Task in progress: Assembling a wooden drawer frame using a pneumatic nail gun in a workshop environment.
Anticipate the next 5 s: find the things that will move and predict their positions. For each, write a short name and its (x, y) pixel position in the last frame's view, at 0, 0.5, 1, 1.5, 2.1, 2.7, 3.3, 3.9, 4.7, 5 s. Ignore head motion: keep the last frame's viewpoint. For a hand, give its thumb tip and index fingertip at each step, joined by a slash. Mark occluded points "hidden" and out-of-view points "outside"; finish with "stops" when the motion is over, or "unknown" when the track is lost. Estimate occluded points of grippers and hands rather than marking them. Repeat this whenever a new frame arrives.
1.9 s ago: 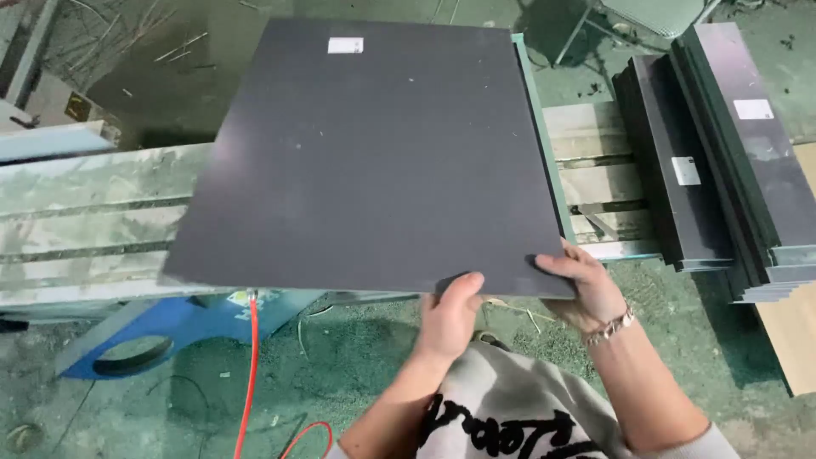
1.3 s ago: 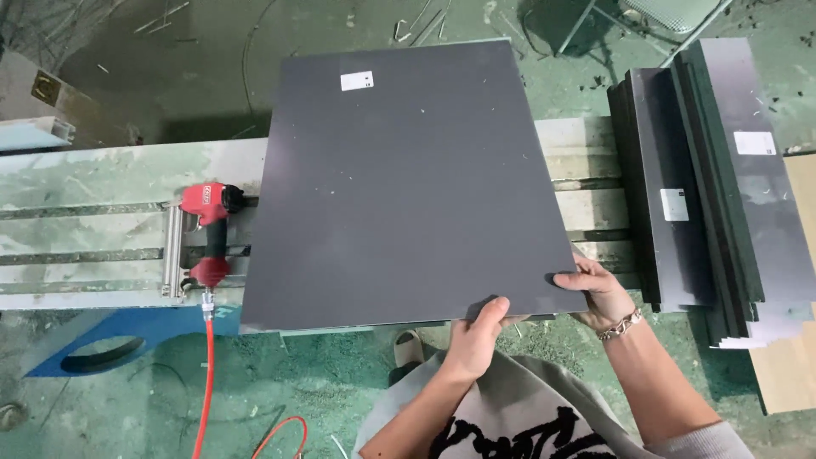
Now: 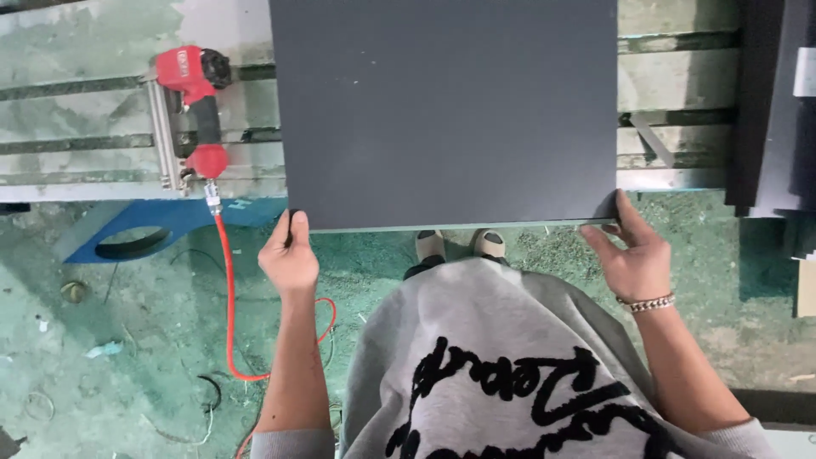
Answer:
large dark gray panel: (446, 89) (448, 94) (449, 93) (446, 92) (448, 89) (448, 82) (453, 80) (407, 24) stops
red pneumatic nail gun: (194, 112) (194, 112) (194, 112) (194, 112) (194, 112) (194, 112) (194, 112) (187, 104) (273, 130) (500, 1)
left hand: (301, 219)/(290, 212) (299, 219)/(286, 212) (301, 219)/(288, 211) (299, 222)/(286, 220) (300, 222)/(292, 220) (300, 224)/(294, 225) (301, 224)/(296, 225) (224, 133)/(178, 116) (344, 231)/(300, 173) (288, 236)/(279, 252)
right hand: (584, 235)/(620, 200) (584, 233)/(616, 198) (585, 229)/(618, 196) (585, 227)/(610, 203) (586, 229)/(612, 205) (582, 230)/(616, 206) (579, 229)/(615, 206) (636, 254)/(667, 234) (287, 173)/(293, 156) outside

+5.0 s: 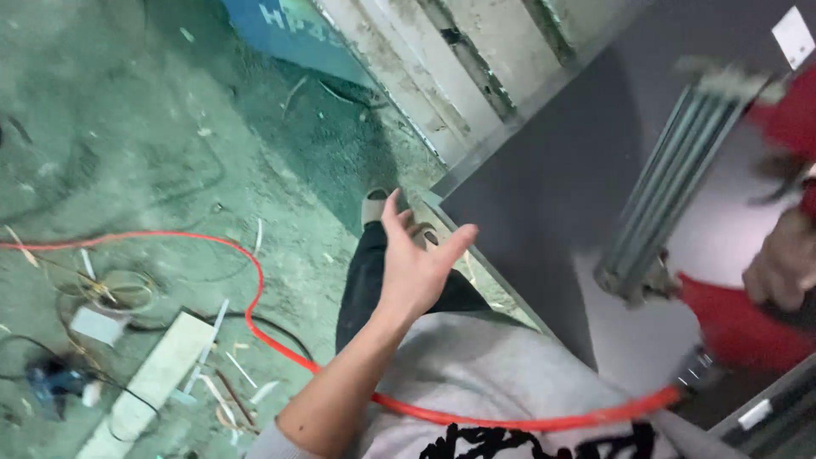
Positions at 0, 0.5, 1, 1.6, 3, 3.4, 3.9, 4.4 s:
red pneumatic nail gun: (739, 217) (597, 253) (605, 270) (566, 237) outside outside outside outside
left hand: (476, 233)/(392, 195) (464, 200)/(401, 176) (462, 203)/(410, 177) (453, 213)/(438, 190) outside outside outside outside
right hand: (798, 225)/(802, 237) (661, 278)/(676, 249) (639, 309)/(639, 276) (562, 288)/(568, 293) outside outside outside outside

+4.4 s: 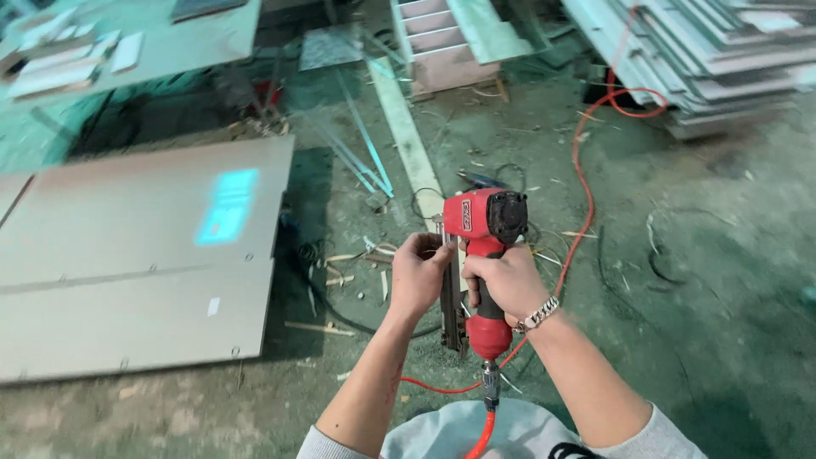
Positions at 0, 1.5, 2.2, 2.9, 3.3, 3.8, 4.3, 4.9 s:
red pneumatic nail gun: (481, 261) outside outside outside outside outside outside outside
left hand: (451, 243)/(442, 243) outside outside outside outside outside outside outside
right hand: (460, 277)/(467, 295) outside outside outside outside outside outside outside

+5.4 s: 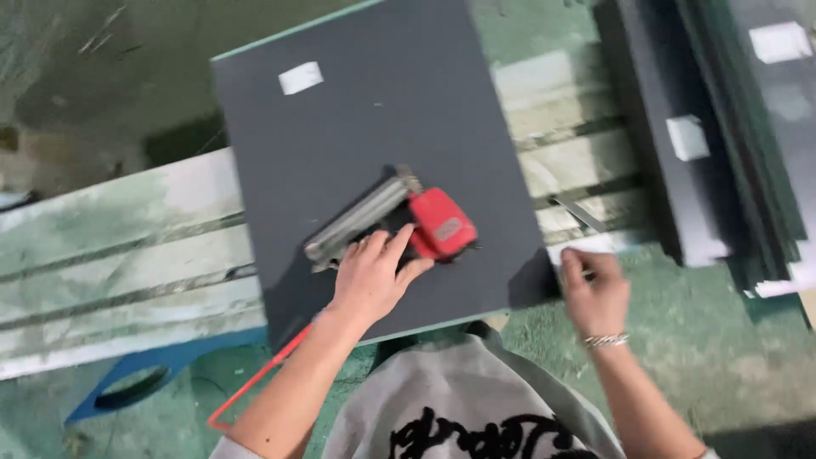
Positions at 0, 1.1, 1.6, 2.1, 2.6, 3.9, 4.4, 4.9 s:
large dark gray panel: (376, 159) (452, 175) (365, 139) (445, 157) (417, 166) (463, 165) (383, 150) (390, 153)
red pneumatic nail gun: (402, 232) (415, 234) (415, 234) (415, 234) (415, 234) (415, 234) (415, 234) (467, 252)
left hand: (422, 258)/(401, 224) (245, 111)/(244, 106) (245, 112)/(241, 105) (246, 110)/(242, 100) (237, 109)/(238, 102) (232, 87)/(228, 76) stops
right hand: (563, 252)/(568, 254) (593, 63)/(590, 66) unknown

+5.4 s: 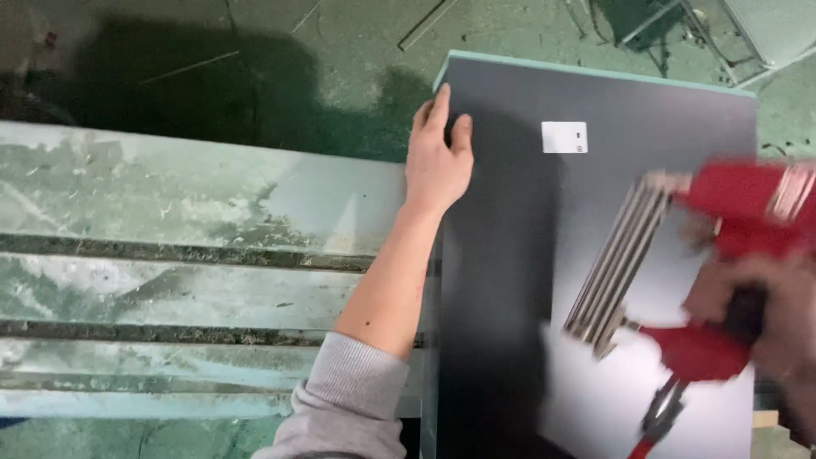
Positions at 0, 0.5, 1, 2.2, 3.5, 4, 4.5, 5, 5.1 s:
red pneumatic nail gun: (708, 261) (567, 74) (546, 67) (531, 139) (545, 226) (535, 227) (538, 219) (547, 202) (545, 199)
left hand: (462, 115)/(444, 86) (459, 114)/(442, 89) (457, 114)/(412, 86) (446, 245)/(442, 236) (429, 269)/(419, 298) (435, 274)/(433, 294) (437, 284)/(411, 299) (434, 284)/(409, 299) (434, 283)/(404, 301)
right hand: (721, 275)/(713, 268) (587, 84)/(588, 70) (563, 78)/(564, 76) (560, 157)/(592, 171) (596, 244)/(613, 254) (602, 246)/(612, 250) (587, 238)/(598, 228) (605, 226)/(618, 217) (600, 222)/(617, 221)

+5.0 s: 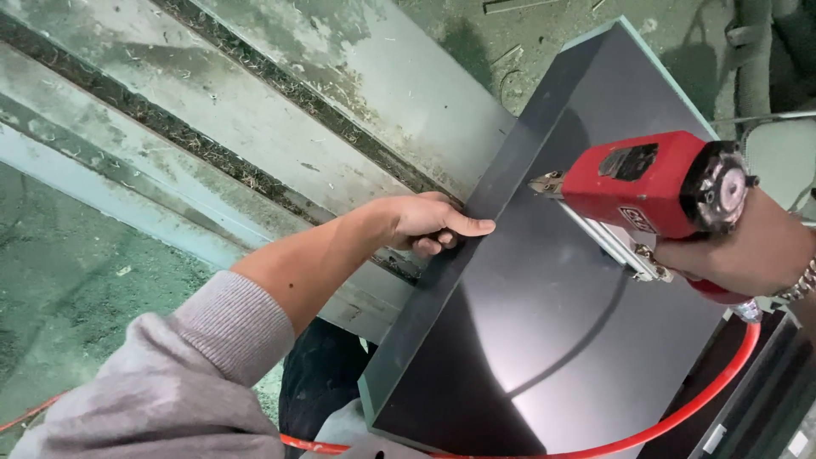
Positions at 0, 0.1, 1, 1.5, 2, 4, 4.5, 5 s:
red pneumatic nail gun: (650, 207) (650, 203) (614, 275) (606, 286) (571, 364) outside outside outside
left hand: (495, 228)/(457, 231) (495, 228)/(453, 230) (455, 297)/(439, 259) (431, 346)/(431, 327) (406, 399)/(359, 348) outside outside outside
right hand: (661, 256)/(679, 254) (659, 251)/(676, 256) (626, 316)/(628, 300) (619, 335)/(624, 319) (584, 409)/(590, 389) outside (518, 449)/(506, 417) outside

